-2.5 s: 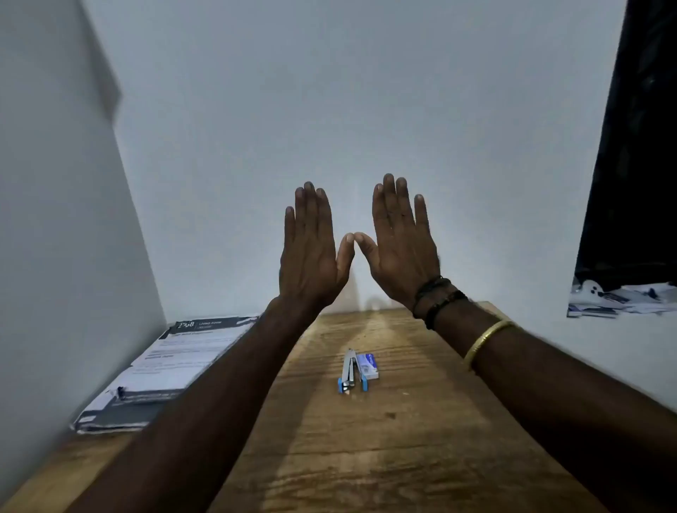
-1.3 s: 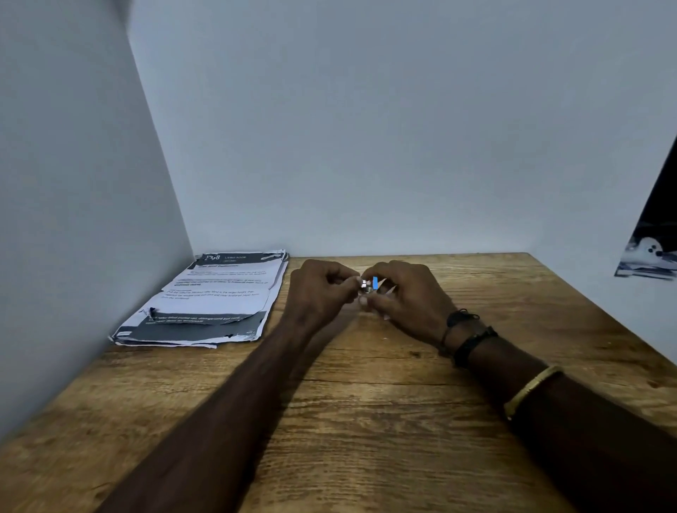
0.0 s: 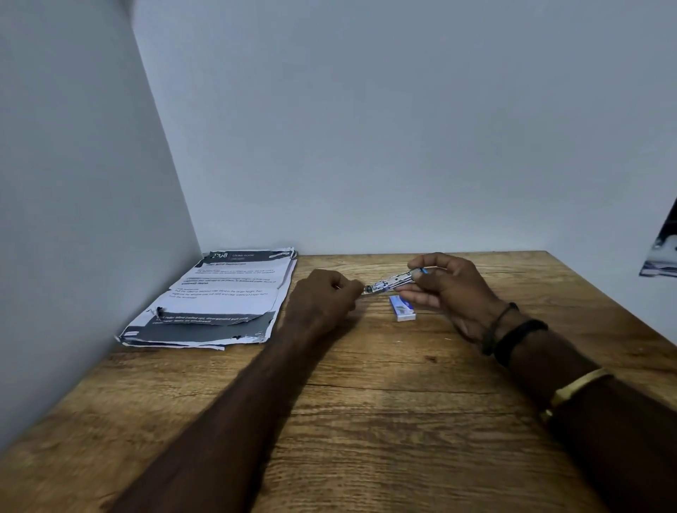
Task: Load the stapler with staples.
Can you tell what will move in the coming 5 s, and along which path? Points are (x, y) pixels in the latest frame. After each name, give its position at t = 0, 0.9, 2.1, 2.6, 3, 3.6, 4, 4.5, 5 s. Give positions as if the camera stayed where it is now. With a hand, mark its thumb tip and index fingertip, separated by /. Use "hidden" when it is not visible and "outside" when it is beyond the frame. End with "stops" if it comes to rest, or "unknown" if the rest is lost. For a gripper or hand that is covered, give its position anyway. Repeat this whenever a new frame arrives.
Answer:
silver and blue stapler: (381, 286) (305, 327) (391, 292) (390, 284) (386, 285) (389, 289) (375, 294) (376, 292) (369, 301)
left hand: (357, 281)/(352, 301) (398, 276)/(374, 305) (388, 306)/(382, 299) (385, 295)/(380, 291) (385, 294)/(382, 290) (385, 297)/(385, 293) (386, 298)/(388, 291) (366, 302)/(359, 299) (366, 302)/(359, 295)
right hand: (413, 276)/(409, 271) (399, 281)/(394, 283) (415, 280)/(409, 280) (417, 271)/(411, 272) (418, 291)/(394, 279) (419, 291)/(403, 283) (400, 281)/(399, 289) (383, 315)/(384, 315) (394, 298)/(402, 300)

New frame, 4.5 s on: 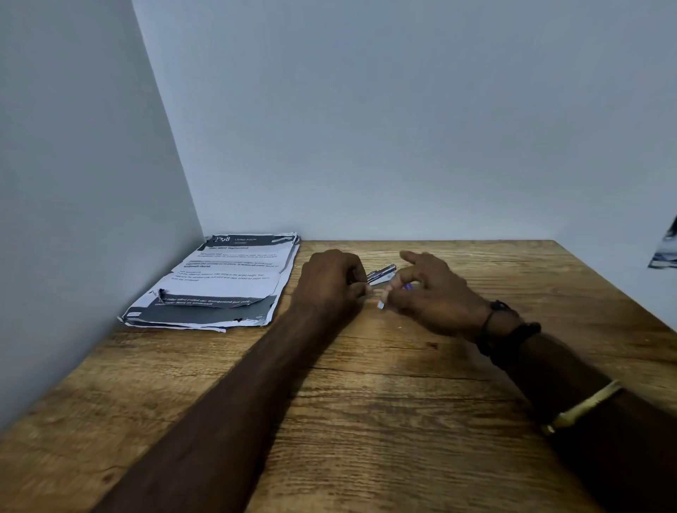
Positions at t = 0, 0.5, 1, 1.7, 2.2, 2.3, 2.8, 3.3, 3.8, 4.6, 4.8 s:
silver and blue stapler: (379, 276) (370, 285) (353, 293) stops
blue and white staple box: (408, 288) (400, 298) (410, 266) (367, 258) (361, 259) (363, 260) (367, 263) (370, 263) (370, 265) (355, 264) (352, 262)
left hand: (369, 288)/(362, 285) (369, 288)/(361, 281) (370, 241)/(365, 242) (370, 258)/(360, 261) (365, 255)/(351, 258) (367, 257)/(353, 258) (368, 260)/(365, 261) (370, 261)/(369, 263) (371, 262)/(363, 264) (359, 260)/(345, 262) (356, 257)/(343, 260)
right hand: (385, 300)/(386, 301) (397, 284)/(404, 286) (410, 275)/(411, 262) (380, 275)/(387, 250) (393, 266)/(397, 265) (398, 269)/(396, 261) (394, 269)/(388, 261) (397, 267)/(393, 267) (396, 275)/(390, 273) (408, 310)/(404, 309) (407, 293)/(393, 292)

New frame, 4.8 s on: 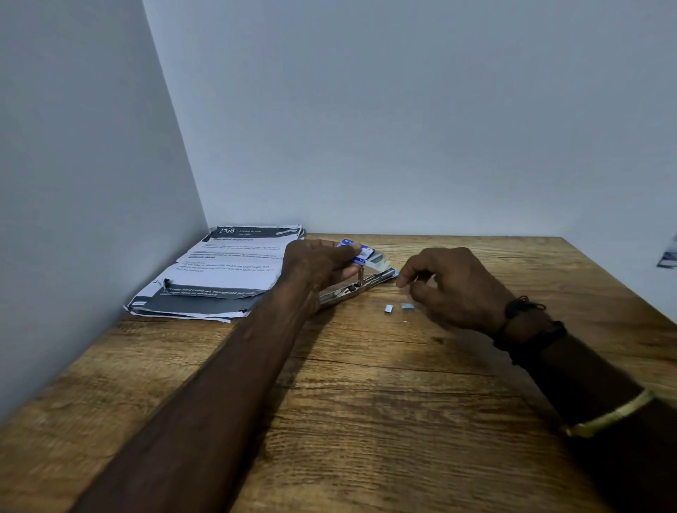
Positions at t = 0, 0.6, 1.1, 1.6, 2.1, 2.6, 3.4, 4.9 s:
silver and blue stapler: (359, 287) (359, 287) (359, 287) (359, 287) (359, 287) (359, 287) (359, 287) (401, 274)
blue and white staple box: (361, 254) (369, 259) (377, 266) (378, 266) (380, 263) (388, 265) (420, 296) (430, 301)
short staple strip: (388, 309) (403, 259) (393, 271) hidden hidden hidden hidden hidden
longer staple strip: (407, 307) (407, 307) (407, 307) (407, 307) (407, 307) (407, 307) (407, 307) (414, 259)
left hand: (363, 250)/(349, 252) (369, 255)/(358, 258) (378, 263)/(368, 263) (380, 263)/(373, 266) (381, 257)/(374, 254) (388, 259)/(387, 258) (377, 277)/(359, 252) (392, 272)/(388, 264)
right hand: (413, 287)/(399, 285) (411, 258)/(407, 257) (399, 274)/(395, 269) (401, 270)/(396, 267) (397, 269)/(397, 264) (398, 278)/(405, 263) (424, 309)/(432, 300) (420, 261)/(412, 253)

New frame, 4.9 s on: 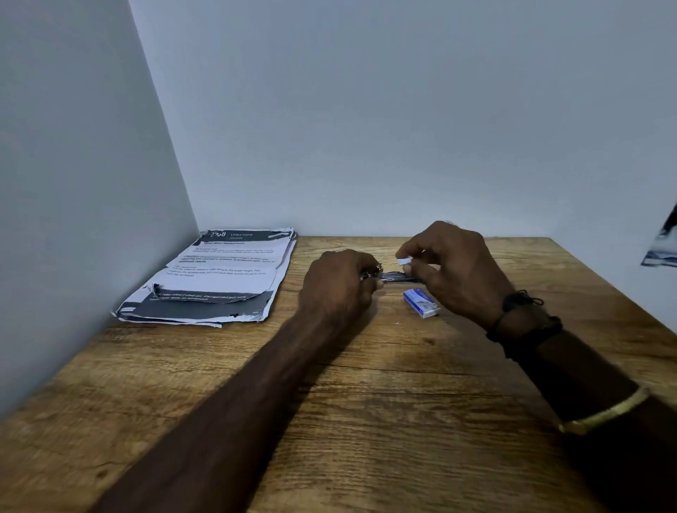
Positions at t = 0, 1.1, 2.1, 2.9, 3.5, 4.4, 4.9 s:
left hand: (383, 274)/(380, 266) (384, 269)/(380, 262) (385, 270)/(380, 263) (383, 272)/(385, 261) (387, 276)/(382, 249) (373, 279)/(374, 290) (341, 249)/(359, 258)
right hand: (411, 263)/(403, 255) (408, 275)/(397, 264) (409, 267)/(411, 268) (408, 265)/(409, 267) (407, 268)/(401, 263) (408, 278)/(406, 266) (411, 280)/(410, 273)

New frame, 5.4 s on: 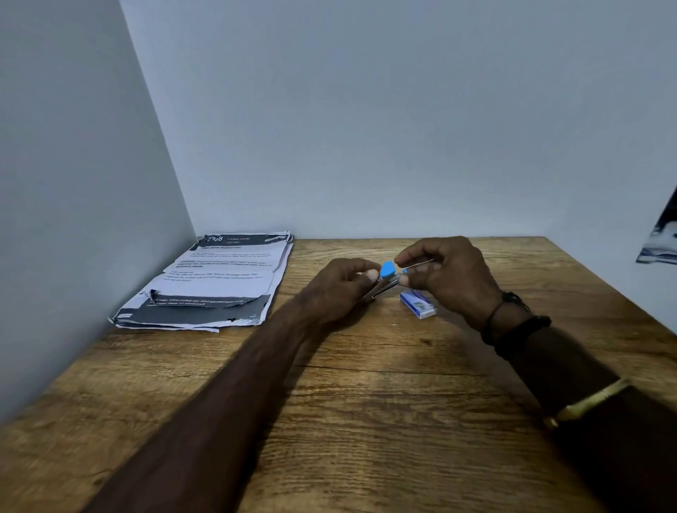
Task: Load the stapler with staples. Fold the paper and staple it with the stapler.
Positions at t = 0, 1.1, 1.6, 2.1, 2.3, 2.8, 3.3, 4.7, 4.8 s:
silver and blue stapler: (384, 281) (379, 286) (372, 301) stops
printed paper sheet: (222, 269) (222, 269) (222, 269) (222, 269) (222, 269) (220, 256) (281, 243) (375, 222) (375, 227)
left hand: (371, 271)/(379, 282) (388, 287)/(361, 293) (357, 266)/(345, 275) (234, 263)/(246, 252) (234, 265)/(246, 251) (231, 255)/(240, 239) (284, 237)/(287, 228) (320, 212)/(327, 230) (320, 224)/(324, 233)
right hand: (402, 282)/(400, 264) (396, 301)/(394, 282) (365, 278)/(362, 271) (278, 261)/(286, 257) (273, 261)/(286, 256) (272, 251)/(265, 243) (338, 244)/(323, 223) (430, 223)/(427, 229) (433, 226)/(432, 247)

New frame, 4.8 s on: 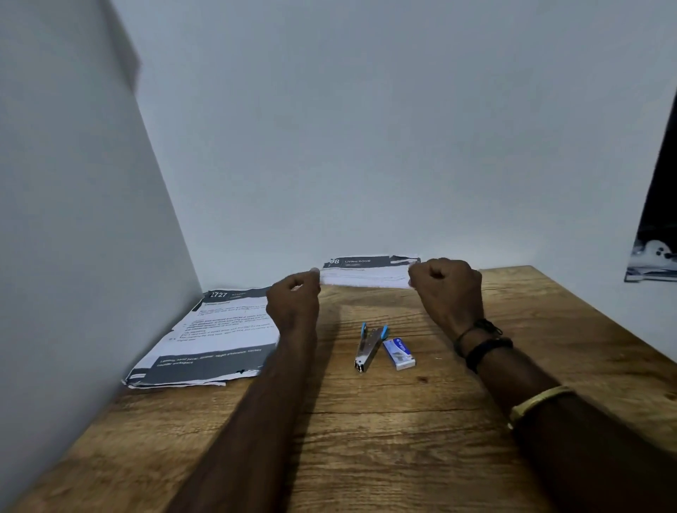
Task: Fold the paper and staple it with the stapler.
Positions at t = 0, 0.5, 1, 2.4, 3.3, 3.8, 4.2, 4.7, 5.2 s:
silver and blue stapler: (369, 348) (369, 348) (361, 349) (370, 272) (370, 269) (350, 315) (352, 346) (367, 343) (367, 343)
printed paper sheet: (366, 272) (354, 297) (347, 303) (391, 324) (392, 330) (339, 288) (346, 282) (385, 278) (473, 270)
left hand: (314, 274)/(319, 283) (322, 309)/(323, 285) (325, 302)/(322, 290) (361, 290)/(361, 290) (367, 290)/(362, 292) (294, 285)/(289, 278) (295, 281)/(291, 272) (334, 282)/(328, 276) (448, 299)/(434, 276)
right hand: (416, 268)/(419, 287) (390, 308)/(381, 306) (375, 339)/(346, 339) (375, 276)/(369, 263) (374, 274)/(373, 264) (361, 322)/(355, 308) (363, 352)/(358, 337) (422, 285)/(428, 274) (496, 285)/(501, 270)

